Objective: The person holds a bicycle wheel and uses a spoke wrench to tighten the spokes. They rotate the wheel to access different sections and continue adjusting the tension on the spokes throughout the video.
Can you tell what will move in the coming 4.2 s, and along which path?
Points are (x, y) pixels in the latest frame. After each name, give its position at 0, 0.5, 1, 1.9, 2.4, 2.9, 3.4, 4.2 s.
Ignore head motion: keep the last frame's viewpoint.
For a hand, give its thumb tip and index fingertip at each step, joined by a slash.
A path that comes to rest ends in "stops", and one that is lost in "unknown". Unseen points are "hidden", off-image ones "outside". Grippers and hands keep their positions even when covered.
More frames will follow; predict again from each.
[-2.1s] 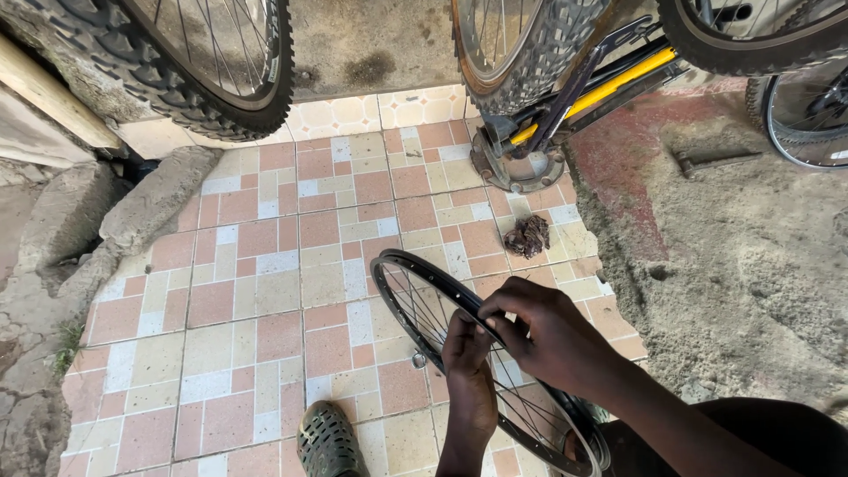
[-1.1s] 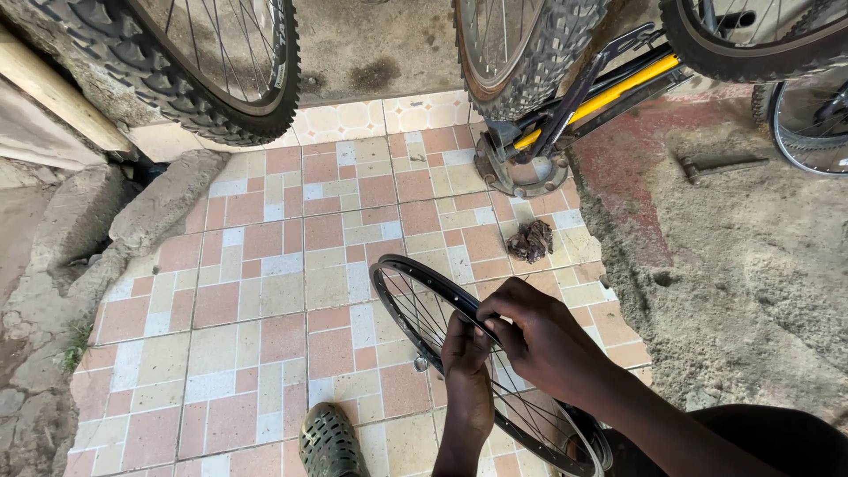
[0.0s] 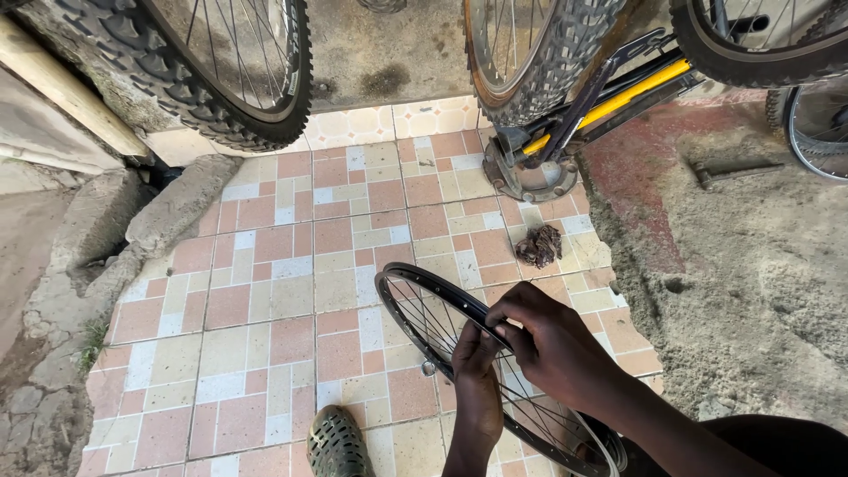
black bicycle wheel without tire: (498, 374) (498, 374) (496, 371) (498, 370) (496, 377) (493, 383) (494, 373) (458, 354)
left hand: (500, 337)/(500, 333) (494, 332)/(496, 329) (492, 331)/(493, 330) (495, 334)/(494, 331) (483, 334)/(478, 327) (477, 338)/(487, 335) (479, 343)/(493, 333) (429, 290)/(442, 330)
right hand: (509, 329)/(489, 325) (508, 320)/(485, 322) (506, 316)/(501, 317) (504, 314)/(504, 323) (491, 317)/(493, 326) (477, 324)/(485, 330) (471, 311)/(476, 301) (493, 437)/(498, 442)

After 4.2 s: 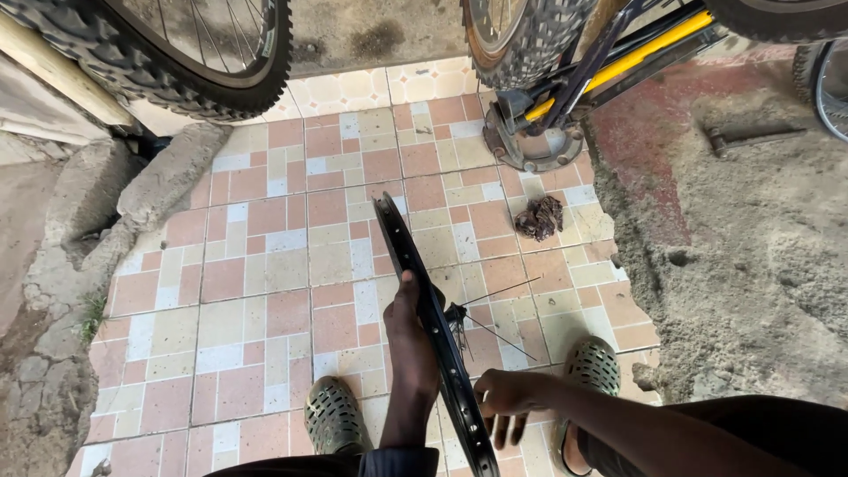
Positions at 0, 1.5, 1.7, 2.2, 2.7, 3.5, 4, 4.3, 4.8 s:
black bicycle wheel without tire: (436, 338) (437, 324) (442, 342) (465, 348) (461, 356) (460, 347) (466, 347) (462, 346) (460, 340)
left hand: (406, 271)/(420, 313) (416, 281)/(452, 312) (412, 285)/(442, 301) (446, 300)/(459, 276) (454, 304)/(458, 313) (479, 319)/(481, 320) (488, 321)/(489, 329) (491, 317)/(493, 325) (492, 314)/(497, 316)
right hand: (479, 413)/(484, 418) (491, 369)/(488, 370) (525, 367)/(513, 374) (507, 319)/(498, 308) (489, 321)/(482, 315) (496, 316)/(480, 312) (502, 315)/(483, 309) (507, 314)/(484, 307) (512, 311)/(487, 306)

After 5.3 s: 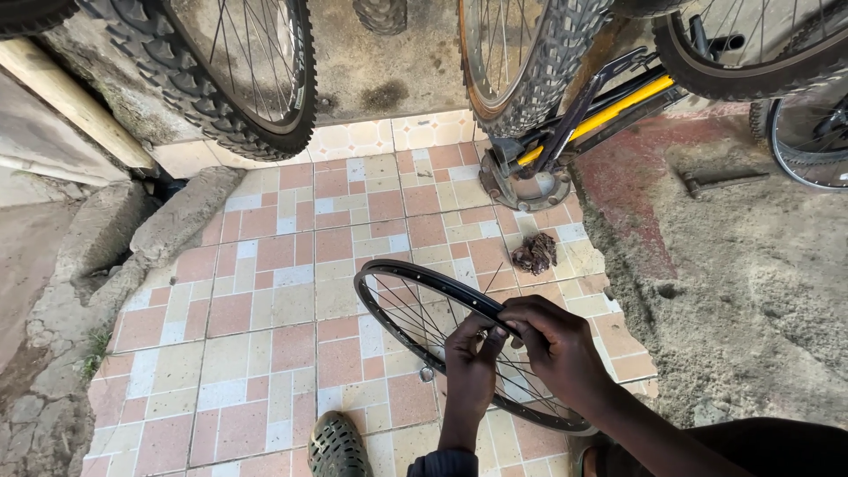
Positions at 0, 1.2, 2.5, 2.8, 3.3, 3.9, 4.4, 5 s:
left hand: (507, 327)/(510, 322) (506, 332)/(507, 330) (505, 329)/(506, 320) (507, 328)/(506, 317) (503, 329)/(501, 330) (500, 327)/(501, 326) (501, 329)/(501, 322) (487, 320)/(497, 325)
right hand: (516, 322)/(500, 316) (519, 323)/(505, 321) (529, 331)/(502, 321) (524, 325)/(509, 320) (514, 327)/(502, 323) (514, 325)/(514, 313) (509, 324)/(516, 319) (488, 318)/(492, 325)

